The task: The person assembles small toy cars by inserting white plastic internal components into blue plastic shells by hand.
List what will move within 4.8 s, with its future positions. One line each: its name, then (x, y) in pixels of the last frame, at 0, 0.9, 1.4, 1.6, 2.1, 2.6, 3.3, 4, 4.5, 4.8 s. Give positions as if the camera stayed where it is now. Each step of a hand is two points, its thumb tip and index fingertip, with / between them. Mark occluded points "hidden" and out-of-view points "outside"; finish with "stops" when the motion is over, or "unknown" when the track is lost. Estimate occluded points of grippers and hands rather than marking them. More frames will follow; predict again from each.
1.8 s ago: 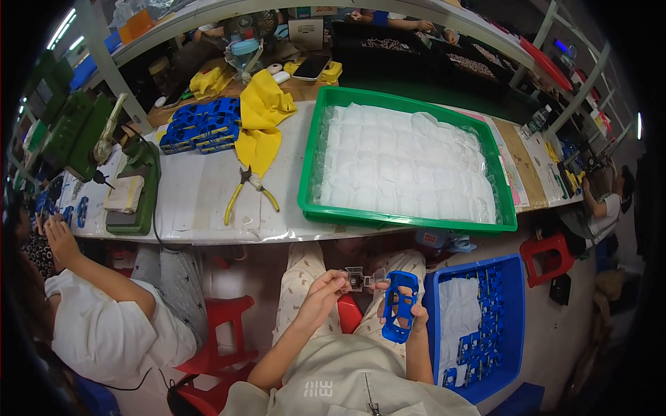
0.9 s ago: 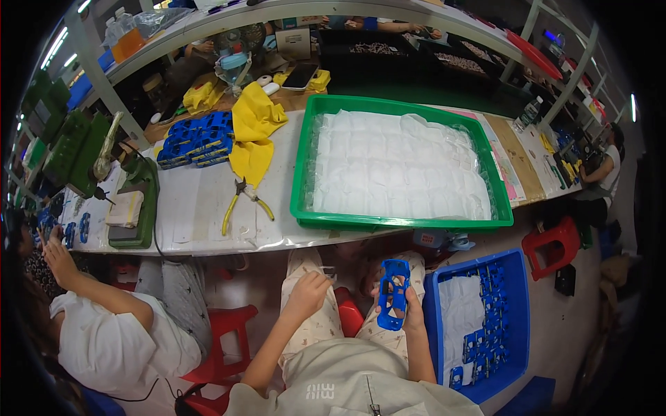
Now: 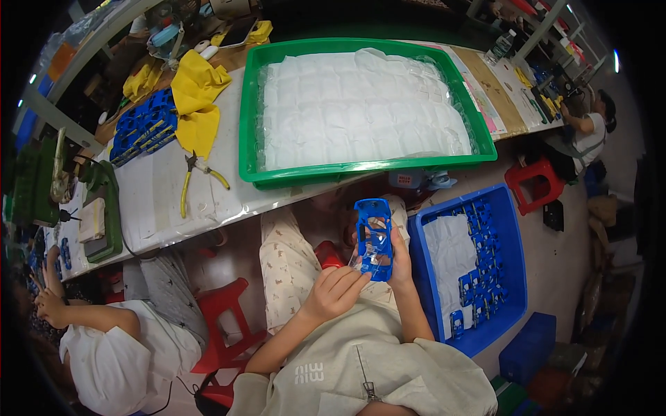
blue toy car shell: (374, 239) (364, 245) (357, 242) (354, 249) (345, 245) (345, 248) (343, 254) (338, 257) (340, 259) (343, 259)
clear plastic window insert: (366, 258) (362, 253) (358, 240) (356, 250) (346, 246) (345, 249) (343, 254) (339, 257) (341, 258) (344, 259)
left hand: (355, 284)/(367, 275) (354, 282)/(367, 274) (367, 274)/(361, 244) (345, 254)/(332, 234) (338, 234)/(327, 230) (338, 238)/(335, 230) (340, 246)/(334, 240) (338, 249)/(336, 243) (339, 251)/(338, 245) (341, 253)/(339, 246)
right hand: (396, 226)/(372, 215) (388, 234)/(362, 224) (379, 231)/(361, 225) (371, 235)/(355, 228) (349, 239)/(349, 234) (351, 242)/(352, 240) (349, 245)/(349, 244) (346, 250)/(349, 247) (349, 251)/(351, 251) (350, 251)/(352, 253)

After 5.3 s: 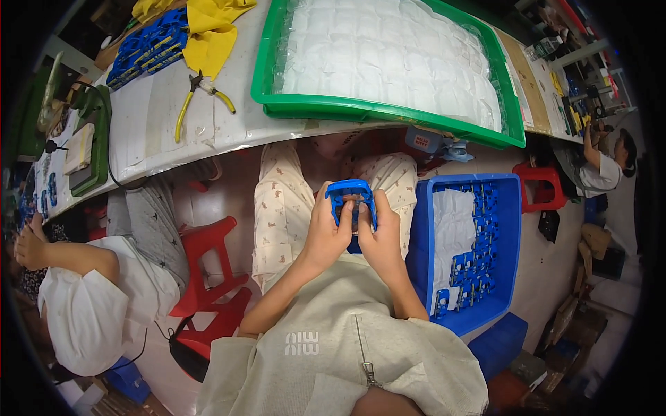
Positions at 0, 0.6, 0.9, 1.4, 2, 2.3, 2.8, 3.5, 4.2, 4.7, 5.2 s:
blue toy car shell: (351, 212) (347, 209) (346, 203) (209, 180) (145, 127) (135, 134) (144, 133) (163, 135) (129, 134) (134, 128) (134, 128)
clear plastic window insert: (353, 212) (350, 208) (347, 201) (209, 177) (146, 128) (135, 136) (137, 136) (146, 140) (118, 134) (161, 140) hidden
yellow-handled cutting pliers: (199, 95) (199, 95) (199, 95) (199, 95) (214, 89) (193, 116) (190, 104) (156, 102) (188, 101) stops
blue toy car shell: hidden hidden hidden hidden hidden hidden hidden hidden hidden (459, 306) (432, 298)
left hand: (351, 204)/(350, 195) (346, 196)/(343, 189) (346, 205)/(337, 189) (217, 184)/(213, 177) (149, 141)/(135, 141) (187, 144)/(184, 145) (157, 148)/(143, 147) (178, 150)/(166, 146) (143, 157)/(126, 151) (367, 113)/(368, 102) (447, 59)/(448, 48)
right hand: (362, 205)/(363, 206) (359, 218)/(352, 201) (355, 213)/(350, 196) (218, 179)/(229, 168) (238, 93)/(240, 87) (200, 135)/(201, 118) (174, 101)/(177, 105) (137, 116)/(147, 117) (191, 109)/(200, 97) (402, 230)/(407, 233) (430, 303)/(438, 310)

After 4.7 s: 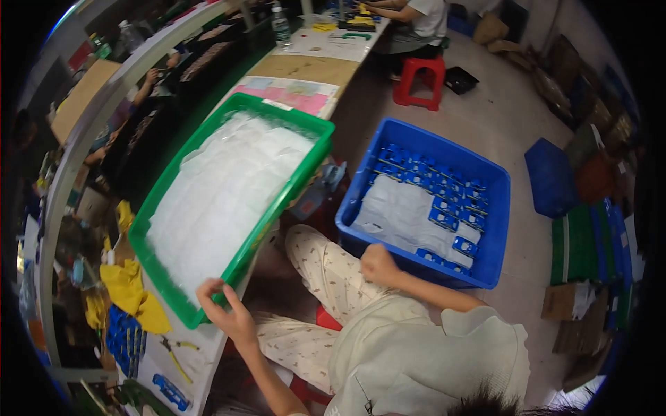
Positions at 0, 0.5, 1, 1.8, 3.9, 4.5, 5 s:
blue toy car shell: (465, 246) (462, 250) (473, 244) (312, 312) (246, 338) (232, 333) (236, 328)
clear plastic window insert: hidden (236, 157) (226, 142) (207, 360) (273, 308) (253, 320) (252, 319)
left hand: (224, 288)/(217, 283) (240, 159)/(232, 153) (241, 138)/(223, 138) (212, 364)/(210, 355) (256, 318)/(236, 318) (243, 319)/(237, 318) (242, 318)/(238, 316)
right hand: (365, 269)/(369, 267) (466, 254)/(478, 246) (468, 232)/(468, 233) (317, 300)/(317, 312) (273, 279)/(260, 290) (254, 313)/(248, 312) (249, 311)/(249, 310)

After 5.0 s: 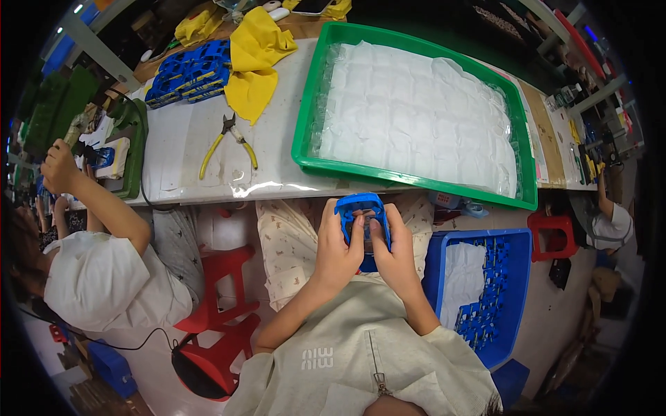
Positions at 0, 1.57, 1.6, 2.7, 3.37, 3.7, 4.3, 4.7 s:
blue toy car shell: (363, 228) (175, 141) (183, 139) (139, 206) (139, 206) (139, 206) hidden hidden
clear plastic window insert: (365, 228) (169, 143) (174, 141) hidden hidden hidden hidden hidden
blue toy car shell: hidden (474, 320) (474, 320) (461, 318) (506, 261) (513, 241) (507, 234) (495, 227)
clear plastic window insert: hidden hidden hidden (485, 114) (442, 122) (444, 144) (444, 233) (419, 211)
left hand: (359, 218)/(357, 210) (162, 111)/(151, 107) (161, 106)/(150, 102) (486, 122)/(484, 112) (431, 124)/(441, 115) (442, 143)/(454, 140) (432, 244)/(445, 242) (404, 228)/(431, 219)
right hand: (372, 221)/(372, 220) (468, 279)/(473, 277) (468, 288)/(475, 286) (450, 325)/(463, 326) (479, 278)/(502, 275) (477, 261)/(511, 246) (509, 257)/(475, 215) (498, 248)/(466, 213)

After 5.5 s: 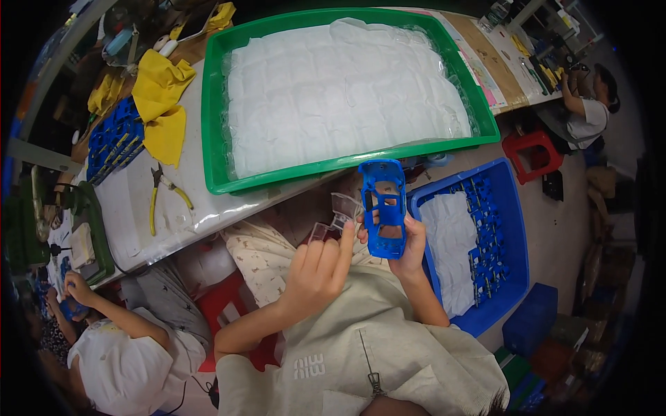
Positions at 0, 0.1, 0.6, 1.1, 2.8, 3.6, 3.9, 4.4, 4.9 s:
blue toy car shell: (384, 209) (384, 210) (374, 221) (348, 231) (346, 236) (354, 268) (340, 280) (327, 239) (324, 239)
clear plastic window insert: (336, 219) (314, 198) (330, 216) (340, 237) (294, 242) (288, 232) (284, 220) (347, 260) (343, 249)
left hand: (330, 252)/(350, 225) (315, 231)/(324, 196) (332, 246)/(337, 218) (333, 255)/(334, 242) (272, 258)/(273, 252) (264, 251)/(267, 245) (269, 249)/(264, 244) (345, 295)/(349, 293) (339, 275)/(352, 269)
right hand: (409, 212)/(376, 191) (409, 213)/(377, 191) (404, 220)/(364, 202) (384, 225)/(344, 217) (389, 232)/(341, 214) (399, 253)/(338, 246) (377, 274)/(307, 262) (371, 237)/(331, 219) (364, 239)/(342, 212)

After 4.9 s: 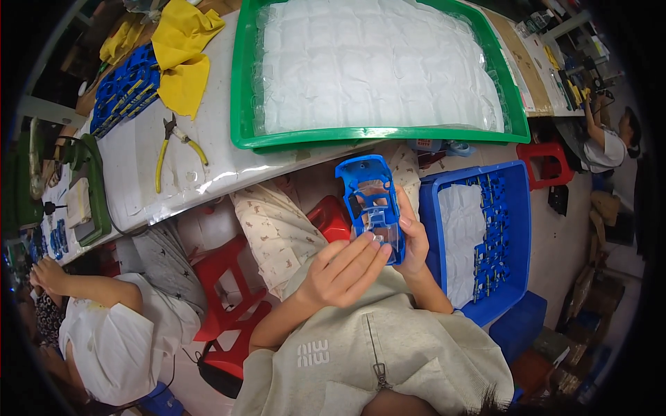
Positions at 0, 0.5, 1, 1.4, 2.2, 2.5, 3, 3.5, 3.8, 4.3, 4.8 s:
blue toy car shell: (371, 209) (369, 213) (362, 217) (354, 215) (357, 211) (355, 209) (352, 209) (351, 208) (351, 210) (349, 211) (329, 218)
clear plastic window insert: (376, 225) (373, 222) (367, 218) (358, 213) (360, 210) (359, 208) (356, 208) (354, 206) (354, 207) (352, 209) hidden
left hand: (367, 252)/(384, 247) (366, 254)/(378, 253) (373, 243)/(365, 217) (349, 200)/(340, 203) (355, 198)/(347, 195) (352, 195)/(345, 192) (350, 202)/(344, 195) (357, 211)/(347, 191) (355, 216)/(348, 196) (353, 210)/(346, 195) (327, 208)/(322, 202)
right hand: (403, 216)/(377, 185) (399, 222)/(376, 184) (395, 224)/(366, 190) (361, 217)/(359, 196) (367, 204)/(368, 199) (373, 221)/(363, 200) (370, 219)/(364, 199) (370, 221)/(363, 196) (370, 223)/(363, 200) (366, 219)/(360, 202) (353, 228)/(349, 207)

